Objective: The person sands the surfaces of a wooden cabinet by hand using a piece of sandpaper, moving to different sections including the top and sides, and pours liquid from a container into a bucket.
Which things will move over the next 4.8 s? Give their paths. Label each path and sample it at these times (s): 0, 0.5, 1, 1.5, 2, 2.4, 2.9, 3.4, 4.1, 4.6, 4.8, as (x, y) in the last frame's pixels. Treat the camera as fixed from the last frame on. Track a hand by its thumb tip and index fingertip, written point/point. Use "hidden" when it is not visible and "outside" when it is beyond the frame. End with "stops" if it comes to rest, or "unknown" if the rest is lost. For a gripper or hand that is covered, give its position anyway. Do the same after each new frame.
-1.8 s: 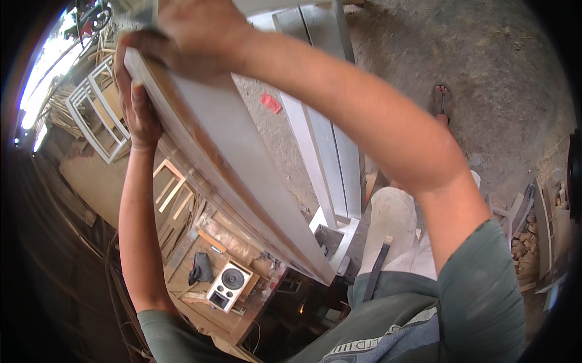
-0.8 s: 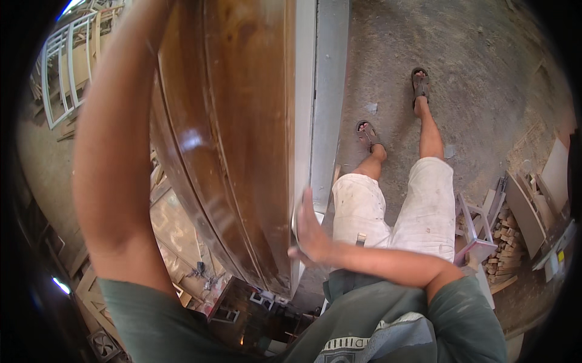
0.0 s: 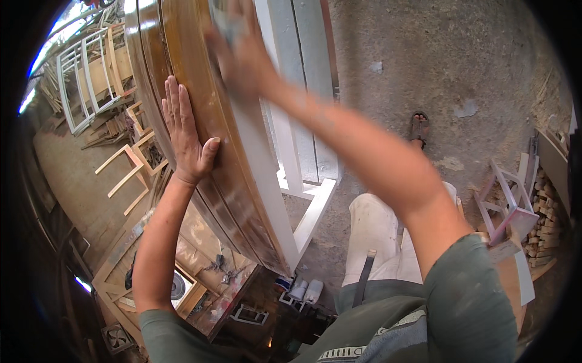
sheet of sandpaper: (226, 20) (298, 248) (319, 203) (331, 215) (329, 201) (333, 200) (326, 186) (318, 202) (325, 211) (284, 265) (261, 185)
left hand: (220, 142)/(178, 86) (219, 152)/(179, 89) (208, 142)/(180, 84) (207, 151)/(182, 89) (209, 150)/(179, 88) (208, 154)/(175, 90) (209, 151)/(177, 85) (207, 146)/(183, 86) (201, 136)/(183, 87) (209, 134)/(186, 87) (208, 133)/(184, 85)
right hand: (204, 63)/(236, 11) (297, 254)/(302, 230) (318, 224)/(312, 207) (314, 213)/(315, 205) (309, 204)/(315, 194) (314, 207)/(314, 200) (315, 196)/(314, 189) (316, 217)/(306, 207) (311, 226)/(319, 216) (269, 268)/(282, 236) (243, 218)/(261, 171)

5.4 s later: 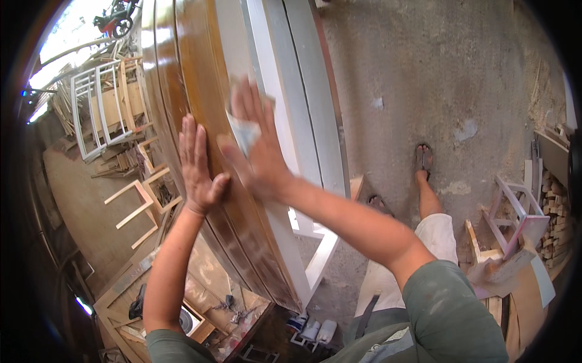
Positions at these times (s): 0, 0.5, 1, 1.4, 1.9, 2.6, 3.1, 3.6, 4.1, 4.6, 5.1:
sheet of sandpaper: (246, 125) (251, 116) outside outside outside outside outside outside outside outside outside
left hand: (231, 175)/(202, 124) (239, 175)/(204, 126) outside outside outside outside unknown
right hand: (225, 160)/(241, 100) (233, 147)/(248, 89) outside outside outside outside outside outside outside outside outside

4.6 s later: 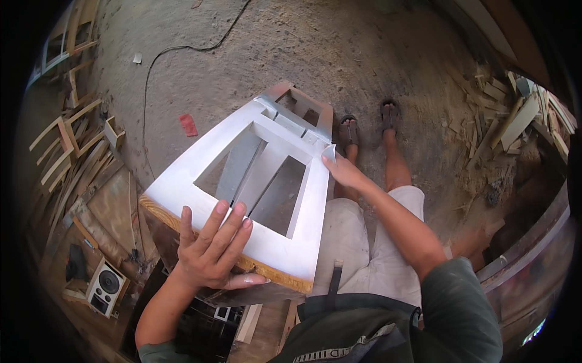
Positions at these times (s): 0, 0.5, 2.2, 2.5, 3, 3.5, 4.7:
sheet of sandpaper: (329, 152) (319, 177) (245, 117) (231, 136) (293, 149) (322, 161) (270, 126)
left hand: (264, 281)/(239, 224) (263, 294)/(241, 244) (266, 294)/(244, 250) (266, 299)/(242, 253) (266, 297)/(242, 252) (267, 297)/(242, 250) (261, 292)/(236, 245)
right hand: (319, 166)/(322, 157) (311, 178)/(314, 164) (230, 123)/(240, 113) (231, 126)/(237, 120) (281, 155)/(278, 133) (312, 168)/(301, 151) (274, 139)/(264, 126)

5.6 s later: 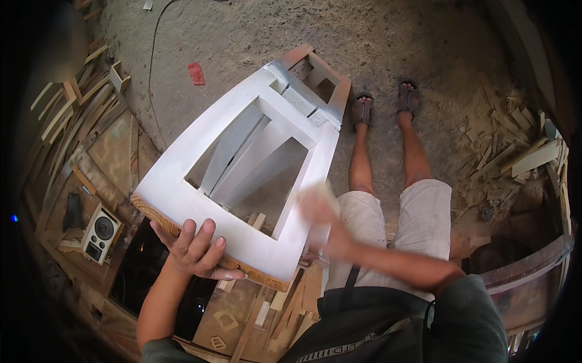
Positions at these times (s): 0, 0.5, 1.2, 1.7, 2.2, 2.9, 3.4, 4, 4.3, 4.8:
sheet of sandpaper: (318, 211) (293, 249) (277, 259) (264, 255) (260, 246) (140, 173) (137, 171) (165, 163) (161, 235) (187, 228)
left hand: (243, 279)/(222, 238) (239, 279)/(221, 235) (154, 221)/(128, 196) (149, 215)/(135, 191) (149, 214)/(135, 191) (148, 211)/(137, 189) (146, 212)/(137, 189) (147, 214)/(140, 189) (158, 220)/(147, 198) (166, 231)/(150, 202)
right hand: (308, 232)/(298, 206) (302, 256)/(286, 237) (281, 284)/(255, 260) (279, 274)/(245, 255) (269, 273)/(237, 248) (174, 213)/(139, 171) (173, 219)/(136, 176) (178, 186)/(163, 137) (182, 226)/(161, 177) (200, 227)/(180, 177)

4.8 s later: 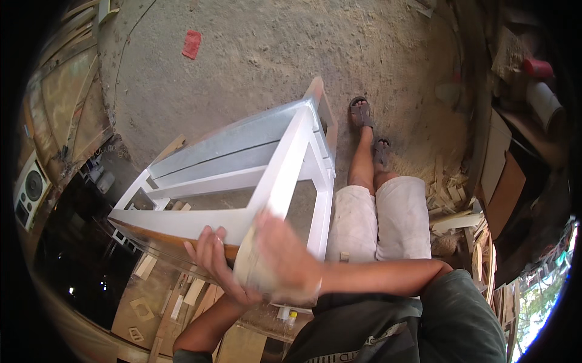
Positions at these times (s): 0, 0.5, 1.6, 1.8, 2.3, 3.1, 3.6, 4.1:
sheet of sandpaper: (259, 263) (272, 202) (309, 106) (318, 149) (308, 197) (299, 163) (295, 116) (313, 101)
left hand: (244, 270)/(216, 236) (259, 278)/(211, 254) (278, 283)/(245, 251) (291, 284)/(251, 256) (265, 281)/(214, 263) (215, 274)/(195, 269) (213, 270)/(191, 264) (217, 273)/(193, 268)
right hand: (262, 260)/(259, 213) (295, 228)/(252, 195) (310, 121)/(313, 114) (309, 149)/(308, 137) (321, 210)/(287, 190) (289, 169)/(313, 166) (302, 124)/(313, 118) (332, 124)/(337, 117)

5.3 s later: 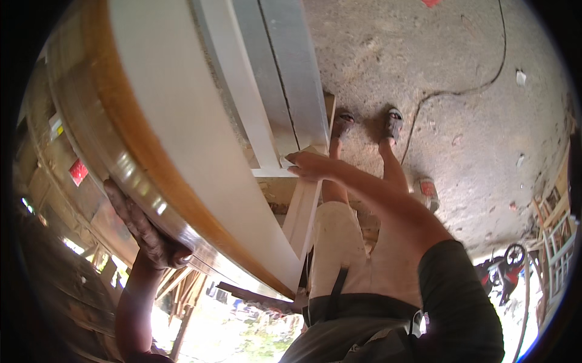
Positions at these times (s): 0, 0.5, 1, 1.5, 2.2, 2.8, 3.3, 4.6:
sheet of sandpaper: (307, 156) (310, 152) (310, 202) (318, 162) (342, 140) (495, 186) (509, 180) (136, 207)
right hand: (290, 168)/(290, 161) (296, 166)/(294, 160) (309, 192)/(309, 174) (311, 185)/(304, 177) (342, 149)/(346, 138) (484, 187)/(490, 182) (502, 177)/(509, 157) (128, 233)/(106, 217)

